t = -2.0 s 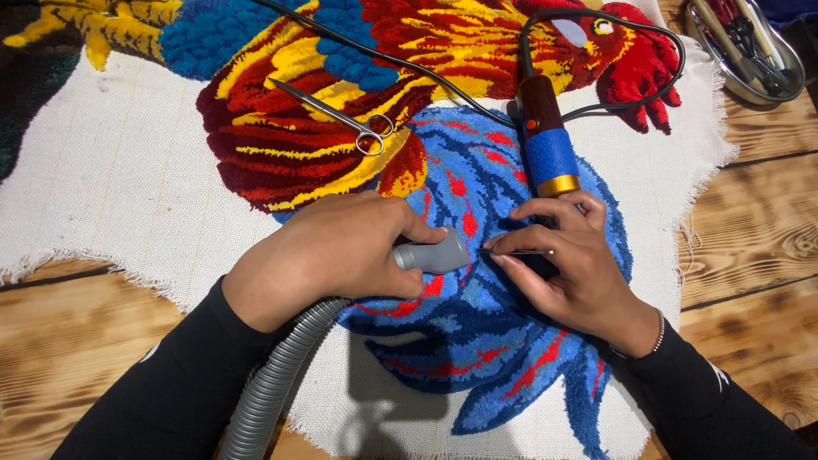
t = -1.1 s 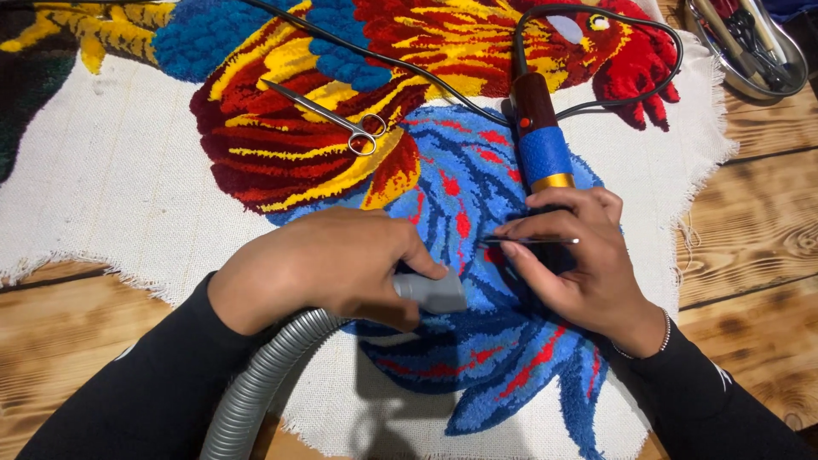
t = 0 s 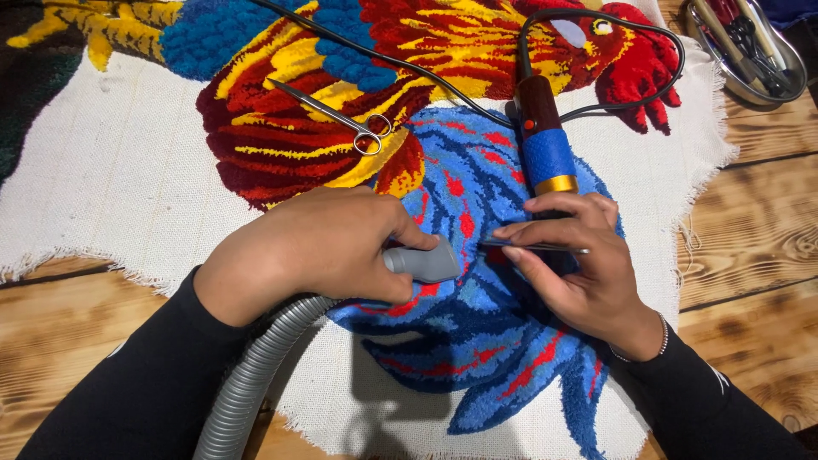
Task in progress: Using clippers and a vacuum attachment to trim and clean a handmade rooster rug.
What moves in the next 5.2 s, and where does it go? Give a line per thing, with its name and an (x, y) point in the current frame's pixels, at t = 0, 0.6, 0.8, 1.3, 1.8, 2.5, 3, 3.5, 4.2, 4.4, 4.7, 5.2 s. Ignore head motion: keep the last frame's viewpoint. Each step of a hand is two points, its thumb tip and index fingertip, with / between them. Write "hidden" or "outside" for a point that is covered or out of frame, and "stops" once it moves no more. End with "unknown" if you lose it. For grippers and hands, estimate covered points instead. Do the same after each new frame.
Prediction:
gray vacuum nozzle with ribbed hose: (423, 262) (423, 300) (407, 270) (389, 244) (396, 232) (388, 202) (366, 181) (398, 176) (440, 197) (486, 208) (481, 266) (513, 227)
thin metal tweezers: (536, 247) (511, 243) (495, 252) (502, 250) (516, 242) (536, 232) (555, 230) (622, 191) (603, 175) (618, 161) (632, 156) (662, 156)
left hand: (407, 294)/(431, 245) (398, 335)/(434, 284) (391, 301)/(414, 250) (361, 274)/(391, 229) (377, 263)/(402, 209) (379, 242)/(398, 173) (356, 228)/(366, 143) (396, 211)/(394, 143) (440, 234)/(444, 169) (473, 233)/(489, 186) (468, 274)/(481, 251) (504, 242)/(504, 208)
right hand: (509, 256)/(515, 239) (489, 258)/(490, 238) (477, 269)/(476, 248) (479, 262)/(480, 243) (489, 251)/(497, 233) (509, 242)/(517, 221) (524, 236)/(536, 219) (619, 188)/(601, 174) (597, 185)/(601, 162) (579, 188)/(617, 140) (616, 158)/(618, 143) (669, 151)/(643, 145)

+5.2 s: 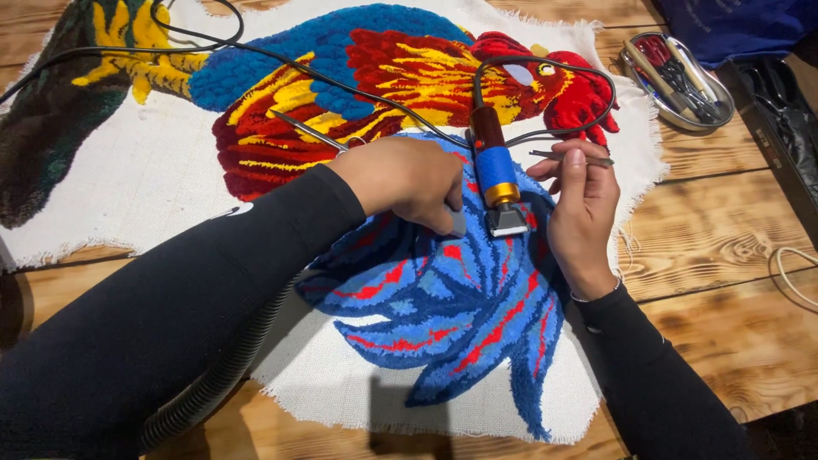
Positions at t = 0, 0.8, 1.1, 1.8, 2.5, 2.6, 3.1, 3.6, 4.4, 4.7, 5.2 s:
gray vacuum nozzle with ribbed hose: (455, 222) (435, 270) (426, 226) (401, 258) (394, 264) stops
thin metal tweezers: (571, 157) (529, 172) (524, 175) (526, 215) (483, 239) (476, 249) (470, 257) (475, 255) (468, 262) (483, 257) (469, 264)
left hand: (446, 234)/(450, 207) (418, 288)/(430, 255) (414, 238)/(427, 211) (383, 279)/(415, 242) (376, 289)/(404, 250) stops
right hand: (575, 152)/(557, 149) (498, 191)/(527, 153) (493, 191)/(521, 155) (499, 219)/(484, 204) (473, 252)/(466, 236) (463, 262)/(456, 247) (457, 272)/(455, 261) (464, 266)/(462, 254) (459, 276)/(451, 261) (467, 268)/(464, 258) (461, 273)/(455, 260)

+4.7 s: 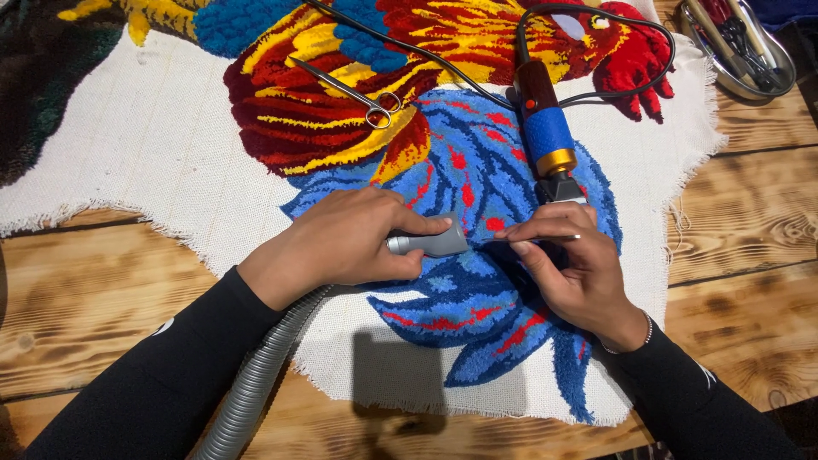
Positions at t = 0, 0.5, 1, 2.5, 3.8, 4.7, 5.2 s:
gray vacuum nozzle with ribbed hose: (436, 240) (435, 240) (439, 242) (461, 284) (519, 300) (508, 320) (517, 311)
thin metal tweezers: (537, 236) (518, 242) (518, 245) (583, 200) (644, 265) (668, 255) (673, 256)
left hand: (417, 264)/(447, 227) (416, 262)/(446, 225) (416, 265)/(449, 227) (443, 308)/(474, 276) (507, 324)/(528, 296) (485, 331)/(520, 316) (492, 324)/(530, 304)
right hand: (516, 247)/(515, 236) (508, 252)/(504, 238) (504, 256)/(500, 240) (560, 204)/(568, 189) (620, 269)/(626, 253) (640, 258)/(648, 243) (646, 259)/(654, 243)

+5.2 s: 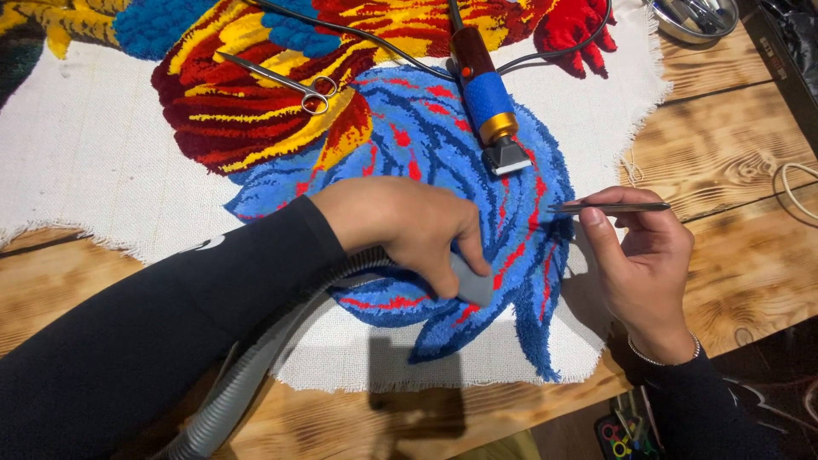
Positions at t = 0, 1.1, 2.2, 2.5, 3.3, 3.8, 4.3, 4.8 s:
gray vacuum nozzle with ribbed hose: (470, 282) (461, 257) (462, 259) (462, 259) (464, 260) (490, 249) (468, 246) (475, 225)
thin metal tweezers: (611, 207) (542, 239) (538, 243) (545, 240) (551, 242) (591, 211) (569, 222) (565, 224)
left hand: (445, 298)/(484, 274) (434, 272)/(474, 249) (435, 273)/(475, 251) (436, 272)/(476, 252) (437, 273)/(477, 252) (465, 265)/(507, 239) (439, 262)/(484, 240) (452, 247)/(489, 214)
right hand: (587, 213)/(592, 197) (519, 252)/(524, 238) (518, 254)/(519, 243) (520, 251)/(525, 239) (525, 251)/(532, 237) (566, 215)/(575, 203) (544, 230)/(549, 215) (541, 231)/(545, 215)

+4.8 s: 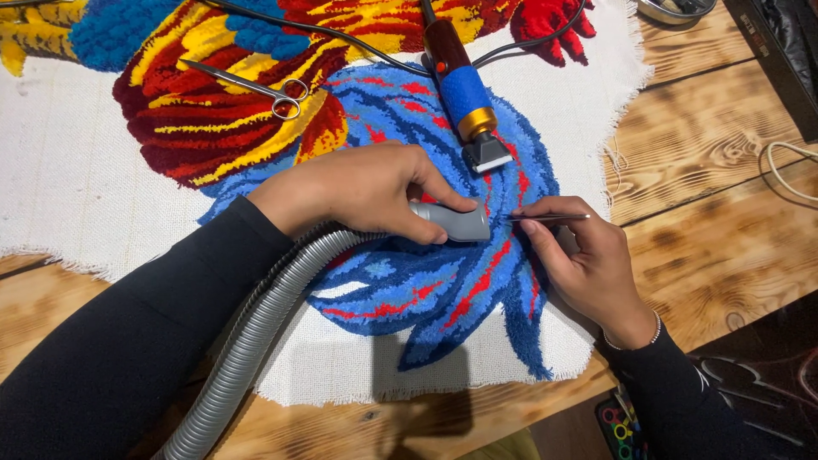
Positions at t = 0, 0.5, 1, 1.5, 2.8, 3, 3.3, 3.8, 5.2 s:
gray vacuum nozzle with ribbed hose: (459, 222) (452, 215) (452, 201) (446, 200) (458, 204) stops
thin metal tweezers: (550, 217) (557, 212) (562, 204) (573, 198) (537, 204) (544, 197) (539, 201) (547, 191) (534, 203)
left hand: (435, 246)/(472, 211) (428, 226)/(464, 200) (420, 224)/(446, 174) (449, 226)/(442, 175) (506, 250)/(444, 187) (504, 248)/(445, 185) (504, 247)/(445, 186) (498, 240)/(446, 185) (499, 240)/(449, 187)
right hand: (526, 225)/(529, 209) (535, 223)/(538, 205) (540, 214)/(541, 198) (550, 209)/(554, 192) (518, 221)/(516, 208) (523, 217)/(523, 204) (518, 221)/(516, 206) (527, 207)/(527, 190) (514, 218)/(515, 207)

